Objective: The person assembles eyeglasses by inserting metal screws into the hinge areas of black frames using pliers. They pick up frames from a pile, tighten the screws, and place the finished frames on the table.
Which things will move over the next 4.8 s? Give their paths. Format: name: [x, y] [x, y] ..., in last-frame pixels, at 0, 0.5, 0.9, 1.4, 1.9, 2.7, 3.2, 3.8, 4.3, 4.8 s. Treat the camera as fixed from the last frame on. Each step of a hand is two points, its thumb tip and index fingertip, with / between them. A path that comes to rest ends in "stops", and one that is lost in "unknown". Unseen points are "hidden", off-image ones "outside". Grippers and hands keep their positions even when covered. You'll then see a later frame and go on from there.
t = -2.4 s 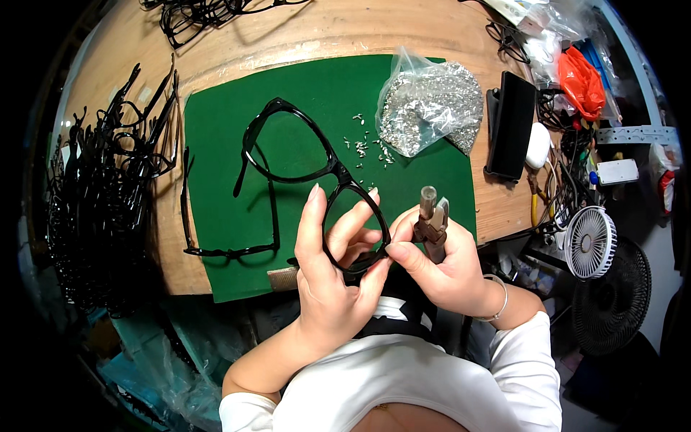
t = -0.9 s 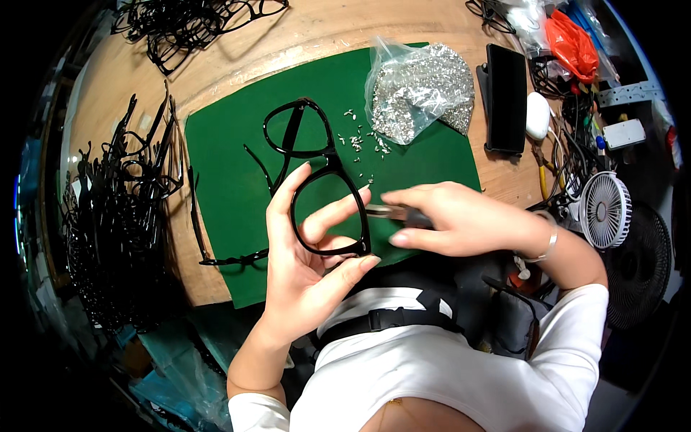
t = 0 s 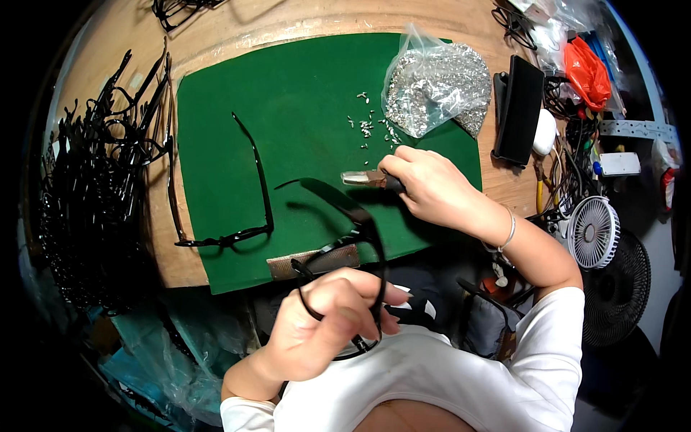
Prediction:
pliers with dark handles: [375, 179] [387, 171] [413, 183] [405, 180] [416, 268] [412, 219] [387, 200] [371, 203] [365, 201] [385, 181]
black eyeglass frame: [351, 297] [353, 270] [359, 270] [360, 309] [354, 320] [352, 320] [270, 248] [221, 239] stops
black eyeglass frame: hidden hidden hidden hidden hidden hidden hidden outside [306, 1] [277, 197]
left hand: [355, 316]/[372, 318] [369, 282]/[355, 225] [377, 278]/[355, 224] [375, 313]/[367, 239] [365, 326]/[376, 271] [366, 312]/[367, 258] [296, 272]/[296, 233] outside [216, 4]/[233, 38] [338, 320]/[246, 226]
right hand: [404, 186]/[396, 173] [401, 188]/[402, 175] [371, 222]/[375, 221] [383, 228]/[379, 235] [411, 298]/[416, 286] [412, 252]/[418, 232] [382, 221]/[392, 206] [371, 222]/[376, 206] [397, 205]/[382, 169] [396, 196]/[396, 181]

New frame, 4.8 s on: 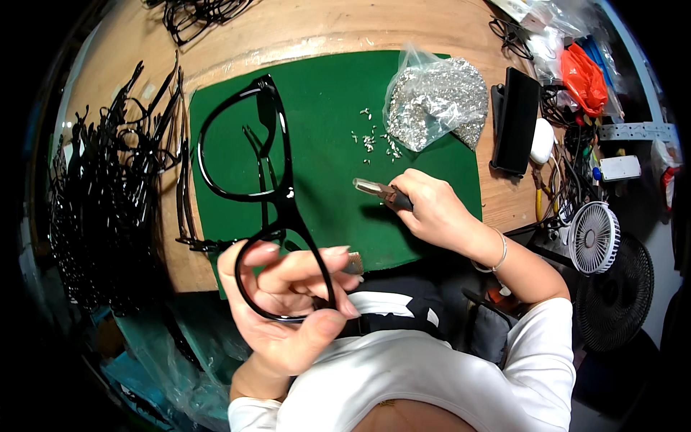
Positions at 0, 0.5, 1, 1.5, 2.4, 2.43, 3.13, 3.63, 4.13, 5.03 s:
pliers with dark handles: [387, 193] [452, 216] [433, 198] [410, 279] [378, 219] [377, 221] [382, 189] [421, 191] [430, 197] [423, 275]
black eyeglass frame: [286, 207] [361, 174] [372, 163] [366, 182] [310, 225] [313, 224] [364, 283] [370, 280] [378, 313] [356, 324]
left hand: [340, 316]/[259, 232] [398, 264]/[324, 182] [405, 261]/[344, 170] [379, 289]/[312, 186] [331, 323]/[258, 229] [333, 324]/[260, 228] [380, 302]/[369, 251] [388, 295]/[373, 237] [396, 322]/[391, 250] [368, 330]/[382, 276]
right hand: [397, 208]/[397, 193] [413, 245]/[418, 241] [405, 241]/[404, 241] [409, 308]/[411, 293] [400, 229]/[392, 192] [401, 231]/[391, 194] [394, 205]/[400, 195] [389, 235]/[393, 237] [410, 245]/[411, 243] [416, 306]/[418, 298]

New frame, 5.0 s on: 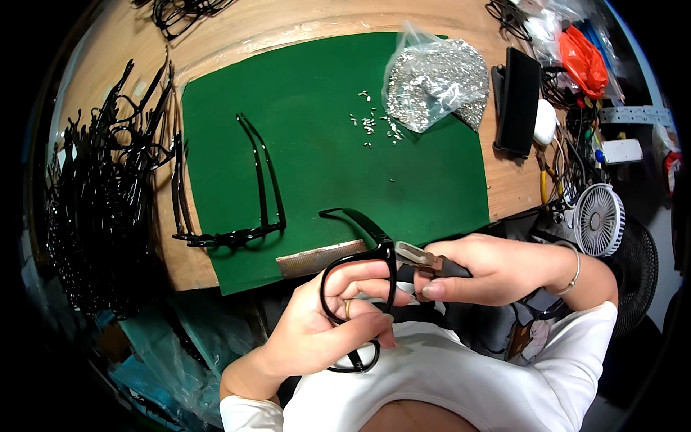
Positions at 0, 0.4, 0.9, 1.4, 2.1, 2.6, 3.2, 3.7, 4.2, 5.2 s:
pliers with dark handles: [432, 261] [422, 255] [392, 209] [389, 189] [396, 210] [399, 213] [403, 206] [382, 172] [475, 194] [405, 264]
black eyeglass frame: [365, 315] [374, 314] [361, 315] [238, 234] [241, 251] stops
black eyeglass frame: hidden hidden hidden hidden outside outside [257, 68] [324, 172] [380, 145] [357, 164]
left hand: [377, 321]/[389, 263] [384, 316]/[389, 260] [371, 323]/[375, 259] [272, 248]/[260, 208] [213, 5]/outside [220, 8]/outside [153, 177]/[189, 121] [392, 288]/[246, 176] [423, 235]/[362, 158] [385, 275]/[318, 166]
right hand: [427, 294]/[426, 286] [418, 279]/[439, 259] [402, 228]/[407, 204] [384, 218]/[391, 201] [394, 228]/[394, 207] [398, 233]/[399, 210] [418, 219]/[414, 186] [401, 186]/[407, 176] [431, 226]/[435, 216] [410, 292]/[430, 269]

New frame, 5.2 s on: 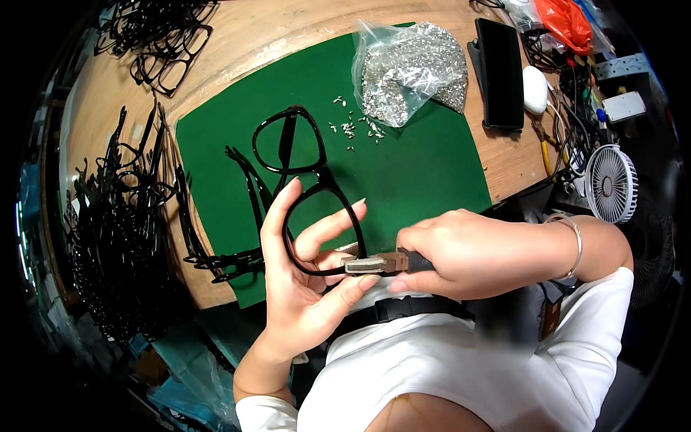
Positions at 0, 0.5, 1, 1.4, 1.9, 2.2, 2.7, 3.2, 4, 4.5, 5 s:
pliers with dark handles: [393, 262] [380, 181] [366, 147] [345, 137] [403, 187] [386, 167] [380, 170] [422, 248] [410, 245] [388, 189] [387, 188]
black eyeglass frame: [324, 176] [316, 154] [330, 236] [315, 308] [348, 267] [352, 265] [362, 293] [351, 314] [358, 315] [305, 286] [281, 313]
left hand: [368, 276]/[289, 184] [361, 262]/[286, 170] [363, 314]/[294, 221] [302, 325]/[337, 350] [377, 273]/[343, 225] [384, 272]/[356, 222] [391, 298]/[371, 232] [366, 319]/[365, 256] [373, 311]/[366, 254] [341, 311]/[334, 259] [314, 326]/[314, 292]
right hand: [398, 290]/[423, 264] [385, 206]/[382, 172] [384, 166]/[380, 151] [370, 153]/[367, 139] [372, 217]/[380, 208] [358, 215]/[367, 215] [364, 226]/[377, 227] [416, 278]/[423, 273] [411, 275]/[416, 247] [386, 217]/[390, 198] [383, 214]/[391, 197]

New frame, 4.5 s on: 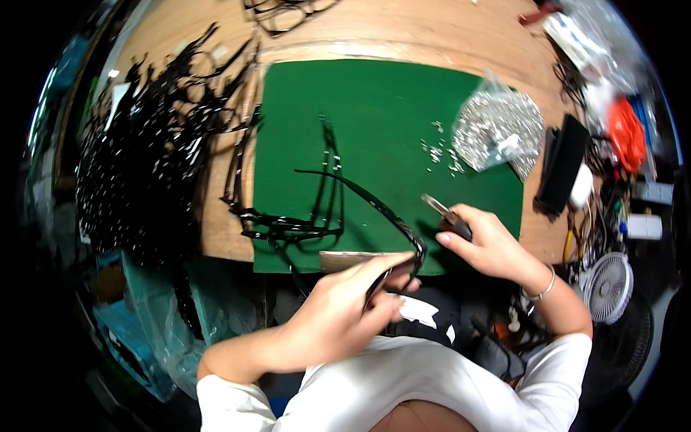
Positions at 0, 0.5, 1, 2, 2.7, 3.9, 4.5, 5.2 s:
pliers with dark handles: [450, 218] [449, 217] [430, 209] [440, 183] [494, 237] [452, 282] [466, 180] [507, 215]
black eyeglass frame: [373, 275] [326, 296] [285, 247] hidden [288, 243] stops
black eyeglass frame: hidden hidden [308, 2] [358, 136] [421, 173] [441, 189] [391, 221] [428, 297]
left hand: [388, 310]/[402, 261] [343, 316]/[358, 284] [314, 250]/[331, 187] [395, 288]/[308, 138] [447, 262]/[416, 190] [439, 284]/[414, 183] [395, 323]/[348, 208] [443, 296]/[442, 249]
right hand: [441, 241]/[446, 227] [439, 238]/[447, 226] [431, 225]/[433, 205] [447, 201]/[452, 191] [458, 254]/[463, 243] [454, 304]/[468, 290] [464, 205]/[471, 196] [470, 233]/[474, 228]

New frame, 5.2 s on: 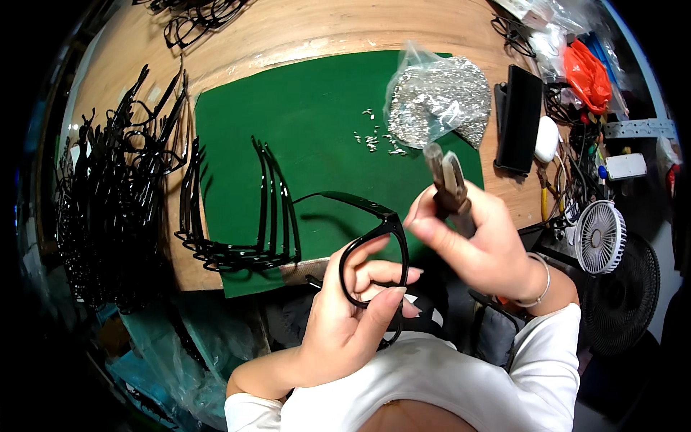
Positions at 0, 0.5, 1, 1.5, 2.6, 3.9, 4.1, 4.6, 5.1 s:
pliers with dark handles: [451, 192] [437, 176] [436, 263] [415, 260] [404, 200] [388, 189] [392, 187] [387, 209] [362, 164]
black eyeglass frame: [378, 297] [386, 277] [367, 312] [370, 316] [276, 286] hidden hidden hidden hidden
black eyeglass frame: hidden hidden hidden hidden hidden hidden hidden [229, 10] outside
left hand: [393, 294]/[383, 244] [408, 291]/[390, 227] [377, 316]/[386, 258] [380, 315]/[385, 266] [296, 300]/[301, 264] [71, 228]/[78, 199] [98, 202]/[114, 165] [221, 15]/[218, 9] outside
right hand: [410, 221]/[417, 214] [408, 223]/[407, 224] [428, 290]/[427, 281] [413, 283]/[438, 266] [401, 220]/[409, 202] [383, 213]/[385, 195] [387, 209]/[391, 196] [385, 226]/[389, 204] [382, 174]/[387, 139]

